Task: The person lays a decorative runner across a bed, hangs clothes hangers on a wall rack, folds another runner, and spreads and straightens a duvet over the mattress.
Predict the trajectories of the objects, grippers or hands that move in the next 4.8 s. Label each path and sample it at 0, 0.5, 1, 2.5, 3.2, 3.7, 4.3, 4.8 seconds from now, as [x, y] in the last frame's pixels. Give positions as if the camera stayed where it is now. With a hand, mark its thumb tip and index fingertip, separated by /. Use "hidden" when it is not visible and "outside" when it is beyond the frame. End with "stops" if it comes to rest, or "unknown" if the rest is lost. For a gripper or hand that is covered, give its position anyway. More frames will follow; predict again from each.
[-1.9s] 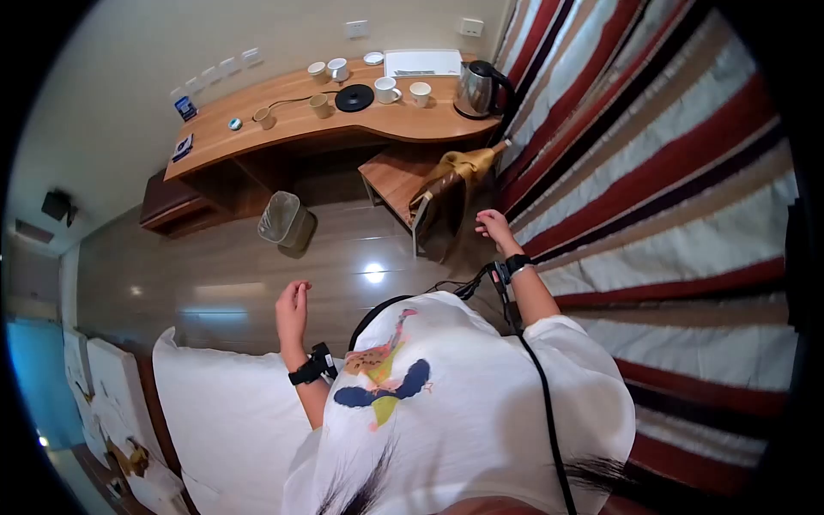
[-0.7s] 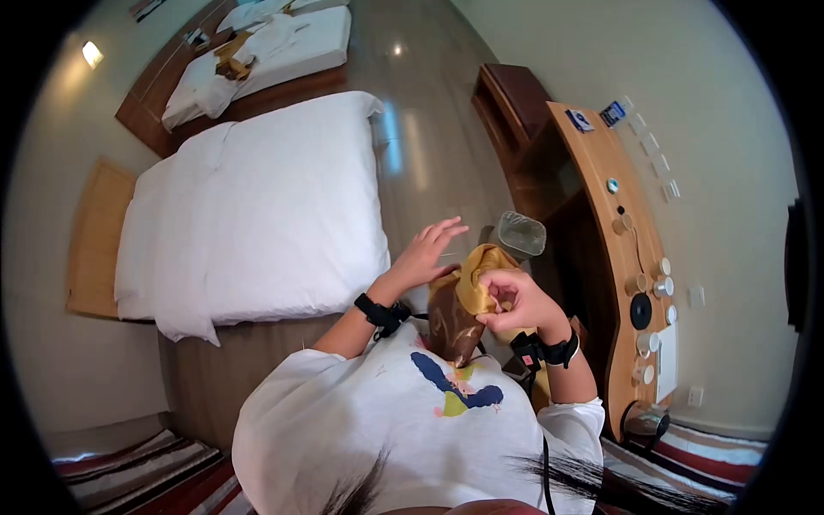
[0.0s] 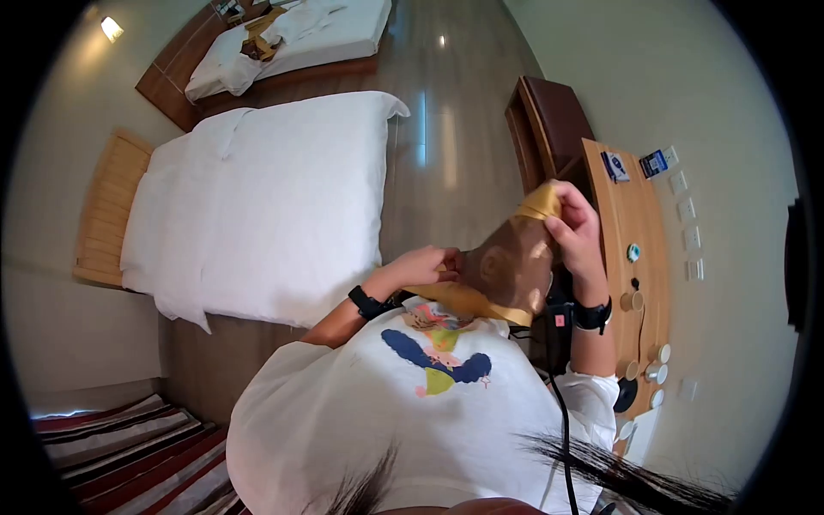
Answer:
brown and gold patterned bed runner: [509, 264] [428, 174] [361, 126] [386, 110] [333, 182] [364, 196] [360, 113] [353, 127]
left hand: [455, 277]/[458, 265] [398, 164]/[390, 137] [276, 144]/[274, 143] [362, 191]/[349, 186] [333, 142]/[345, 146] [360, 132]/[358, 134] [350, 249]/[342, 250] [272, 331]/[253, 330]
right hand: [547, 215]/[547, 194] [412, 114]/[399, 111] [366, 63]/[353, 58] [362, 10]/[360, 14] [367, 141]/[354, 136] [347, 134]/[335, 136] [375, 3]/[364, 1] outside

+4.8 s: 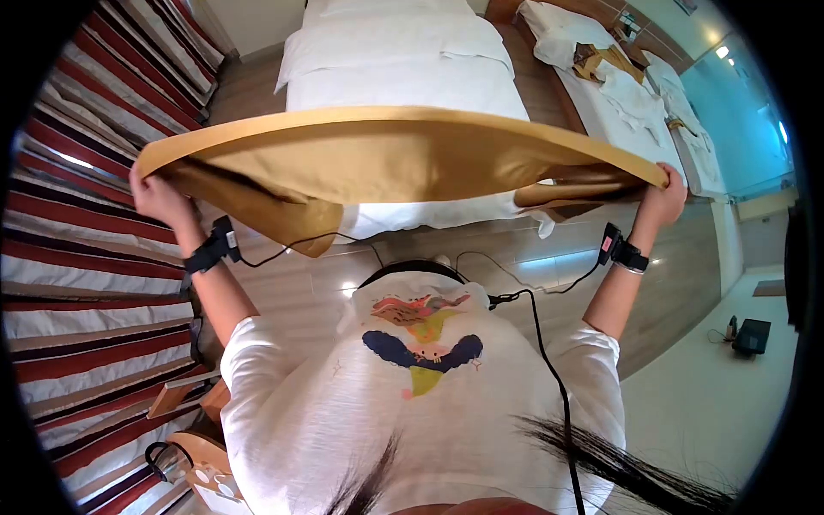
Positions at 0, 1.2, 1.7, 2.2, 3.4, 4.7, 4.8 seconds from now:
brown and gold patterned bed runner: [406, 154] [421, 169] [406, 85] [414, 143] stops
left hand: [147, 164]/[144, 151] [199, 123]/[198, 125] [220, 110]/[217, 94] [276, 201]/[267, 210] [312, 167]/[314, 168] [519, 281]/[518, 280] [538, 290]/[537, 287]
right hand: [662, 172]/[663, 162] [623, 117]/[618, 114] [613, 112]/[607, 111] [538, 167]/[538, 174] [579, 222]/[576, 222] [578, 209]/[573, 207] [592, 220]/[588, 220]

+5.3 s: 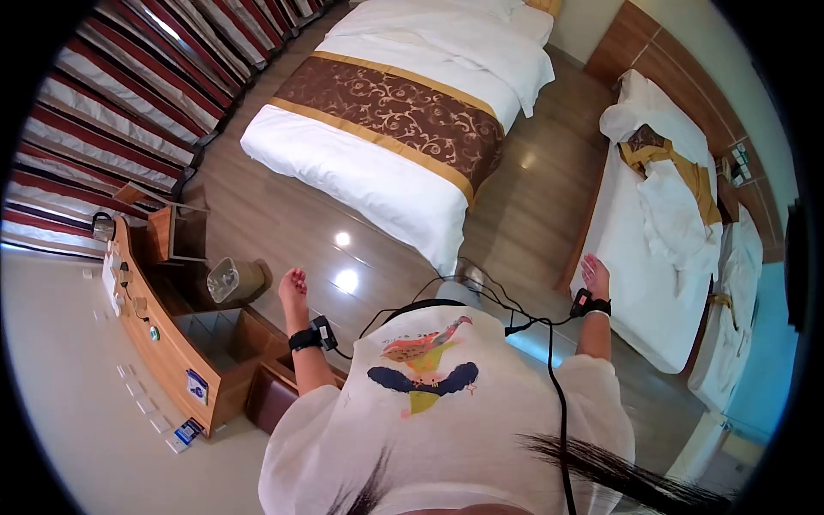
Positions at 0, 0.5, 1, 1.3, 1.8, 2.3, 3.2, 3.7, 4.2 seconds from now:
white duvet: [425, 58] [425, 58] [425, 58] [425, 58] [425, 58] [425, 58] [425, 58] [425, 58] [463, 61]
left hand: [292, 268]/[296, 267] [408, 206]/[413, 204] [409, 210]/[413, 208] [440, 191]/[439, 194] [447, 191]/[445, 198] [484, 205]/[482, 210] [526, 96]/[528, 96] [513, 86]/[506, 92] [514, 102]/[515, 108]
right hand: [594, 256]/[588, 253] [654, 230]/[647, 226] [576, 113]/[571, 114] [514, 114]/[511, 116] [497, 126]/[497, 126] [536, 132]/[535, 132] [567, 47]/[564, 48] [524, 55]/[522, 57] [528, 87]/[519, 81]

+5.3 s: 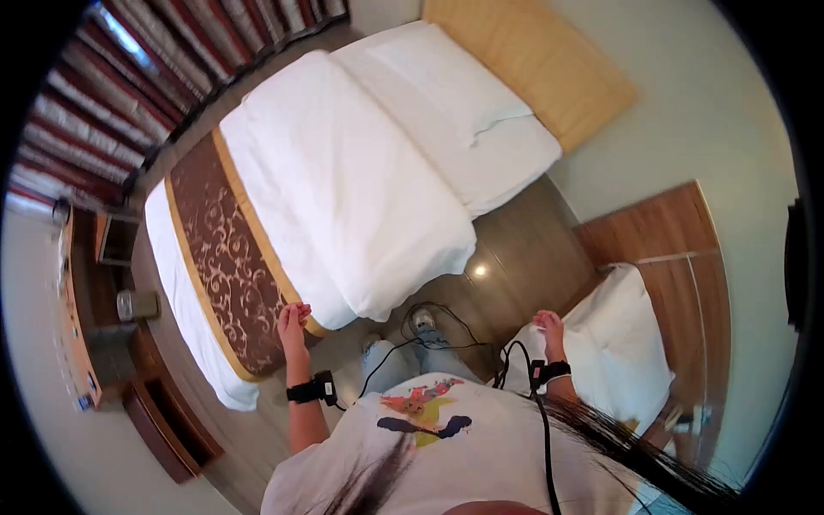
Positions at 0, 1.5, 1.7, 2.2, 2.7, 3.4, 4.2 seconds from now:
left hand: [294, 303]/[302, 302] [478, 413]/[474, 419] [478, 438]/[472, 442] outside outside [541, 471]/[534, 476] outside
right hand: [545, 313]/[539, 312] outside outside outside [167, 479]/[173, 483] outside outside

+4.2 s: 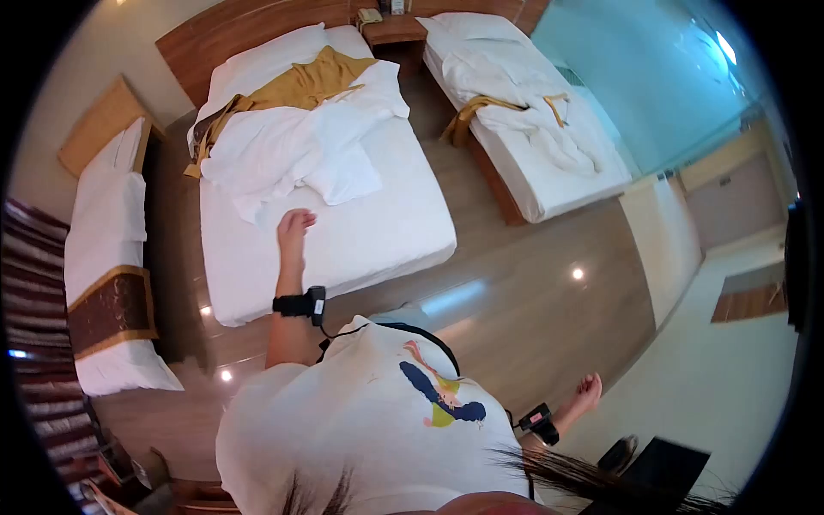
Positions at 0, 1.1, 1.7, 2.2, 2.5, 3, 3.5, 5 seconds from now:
wooden hanger with crossbar: [341, 93] [341, 93] [341, 93] [341, 93] [341, 93] [329, 117] [337, 79] [569, 177]
left hand: [300, 211]/[308, 210] [404, 120]/[406, 121] [365, 116]/[365, 116] [358, 101]/[358, 102] [367, 103]/[369, 104] [394, 108]/[395, 108] [431, 108]/[430, 109] [560, 147]/[558, 146]
right hand: [597, 377]/[595, 370] [590, 121]/[586, 120] [494, 38]/[490, 39] [404, 39]/[402, 42] [361, 76]/[361, 78] [359, 107]/[360, 108] [365, 77]/[369, 77] [561, 197]/[560, 202]

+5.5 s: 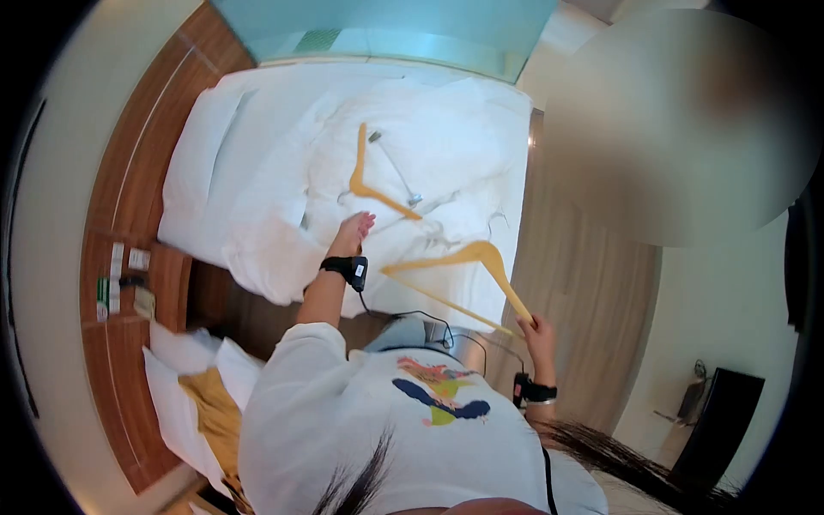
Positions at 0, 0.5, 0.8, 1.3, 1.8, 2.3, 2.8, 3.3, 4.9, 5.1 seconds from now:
wooden hanger with crossbar: [474, 267] [515, 320] [508, 321] [582, 320] [633, 458] [626, 440] [723, 309] [738, 224] hidden [727, 56]
wooden hanger with metal clips: [368, 180] [377, 177] [377, 174] [406, 173] [583, 205] [557, 161] [660, 89] [693, 84] hidden hidden
left hand: [365, 210]/[372, 212] [403, 195]/[406, 207] [406, 188]/[409, 194] [398, 222]/[399, 220] [514, 247]/[519, 237] [509, 211]/[511, 202] [644, 133]/[642, 128] [680, 104]/[679, 106] unknown
right hand: [524, 316]/[531, 319] [534, 354]/[538, 363] [530, 355]/[535, 363] [596, 385]/[596, 394] [578, 501]/[568, 500] [580, 470]/[570, 470] [707, 353]/[700, 356] [744, 261]/[738, 264] unknown

